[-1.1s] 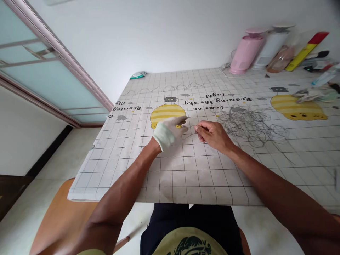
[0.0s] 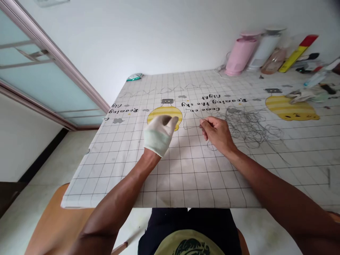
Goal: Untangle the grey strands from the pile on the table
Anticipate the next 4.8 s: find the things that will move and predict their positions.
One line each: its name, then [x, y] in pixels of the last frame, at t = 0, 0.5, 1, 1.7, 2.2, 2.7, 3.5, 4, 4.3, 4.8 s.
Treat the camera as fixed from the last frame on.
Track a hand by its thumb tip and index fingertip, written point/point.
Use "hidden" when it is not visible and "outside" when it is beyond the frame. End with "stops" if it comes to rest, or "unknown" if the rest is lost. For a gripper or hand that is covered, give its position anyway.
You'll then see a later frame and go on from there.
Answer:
left hand: [179, 119]/[178, 123] [196, 132]/[191, 137] [181, 120]/[183, 118] [181, 122]/[185, 122] [182, 122]/[187, 125] [183, 123]/[185, 126] [179, 126]/[176, 137] [184, 128]/[182, 124] [191, 137]/[189, 138] [192, 138]/[189, 143]
right hand: [200, 120]/[203, 130] [193, 127]/[198, 138] [193, 126]/[194, 136] [187, 133]/[191, 140] [188, 133]/[186, 129] [192, 133]/[188, 132] [194, 129]/[192, 129] [197, 127]/[195, 126] stops

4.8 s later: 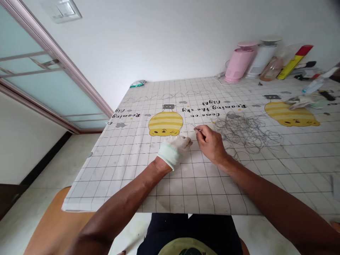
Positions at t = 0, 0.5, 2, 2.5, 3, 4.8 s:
left hand: [192, 142]/[189, 148] [180, 127]/[180, 122] [184, 137]/[188, 136] [178, 131]/[182, 130] [183, 131]/[185, 130] unknown
right hand: [197, 131]/[195, 131] [197, 133]/[194, 131] [198, 133]/[193, 129] [196, 128]/[196, 134] [190, 134]/[194, 138] [197, 132]/[196, 132]

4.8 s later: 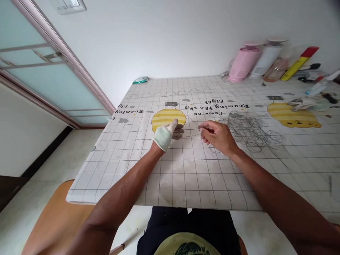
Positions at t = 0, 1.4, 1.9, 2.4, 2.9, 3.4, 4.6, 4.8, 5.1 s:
thin grey strand: [192, 126] [196, 126] [193, 131] [192, 131] [194, 129] [206, 112] [229, 88] hidden hidden
right hand: [200, 129]/[199, 130] [201, 127]/[200, 129] [196, 131]/[195, 134] [196, 133]/[194, 135] [197, 132]/[197, 133] [210, 109]/[213, 110] [228, 90]/[231, 92] [231, 95]/[232, 97] [223, 110]/[222, 112]

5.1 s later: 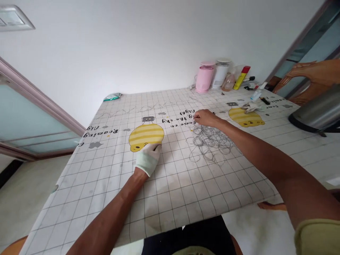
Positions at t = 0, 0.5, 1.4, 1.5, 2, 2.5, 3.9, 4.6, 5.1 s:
thin grey strand: hidden hidden hidden [192, 123] [191, 123] [174, 137] [169, 147] [166, 148] [166, 146]
left hand: [160, 146]/[162, 150] [159, 146]/[161, 150] [158, 147]/[161, 152] [159, 147]/[161, 152] [159, 146]/[161, 152] [162, 143]/[165, 145] [170, 150]/[172, 155] [166, 151]/[168, 155] [167, 148]/[165, 151]
right hand: [196, 120]/[195, 122] [192, 120]/[189, 119] unknown

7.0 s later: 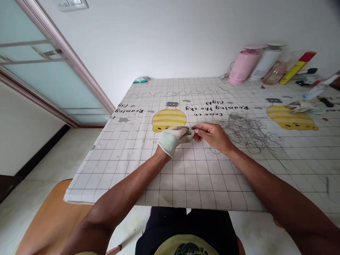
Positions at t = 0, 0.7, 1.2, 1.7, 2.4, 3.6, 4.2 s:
thin grey strand: [192, 130] [196, 128] [194, 123] [190, 131] [189, 130] [188, 133] [195, 123]
right hand: [195, 130]/[192, 130] [198, 124]/[198, 127] [201, 125]/[199, 128] [194, 133]/[192, 136] [194, 133]/[190, 135] [195, 137]/[188, 135] [205, 126]/[201, 125]

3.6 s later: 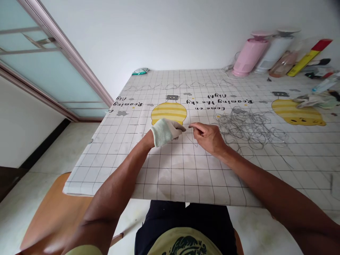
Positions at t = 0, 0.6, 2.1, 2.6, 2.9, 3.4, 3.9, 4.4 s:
thin grey strand: [188, 127] [196, 117] [192, 121] [189, 124] [193, 119] [191, 120] [193, 120] [195, 122]
left hand: [181, 132]/[187, 131] [183, 115]/[184, 122] [187, 122]/[189, 122] [185, 122]/[186, 125] [187, 122]/[189, 123] [187, 119]/[190, 123] [187, 121]/[189, 123] [190, 125]/[189, 128]
right hand: [195, 131]/[188, 129] [206, 120]/[201, 119] [196, 123]/[193, 123] [196, 128]/[188, 126] [200, 121]/[195, 119] [197, 125]/[189, 122] [199, 122]/[194, 120] [200, 122]/[198, 123]

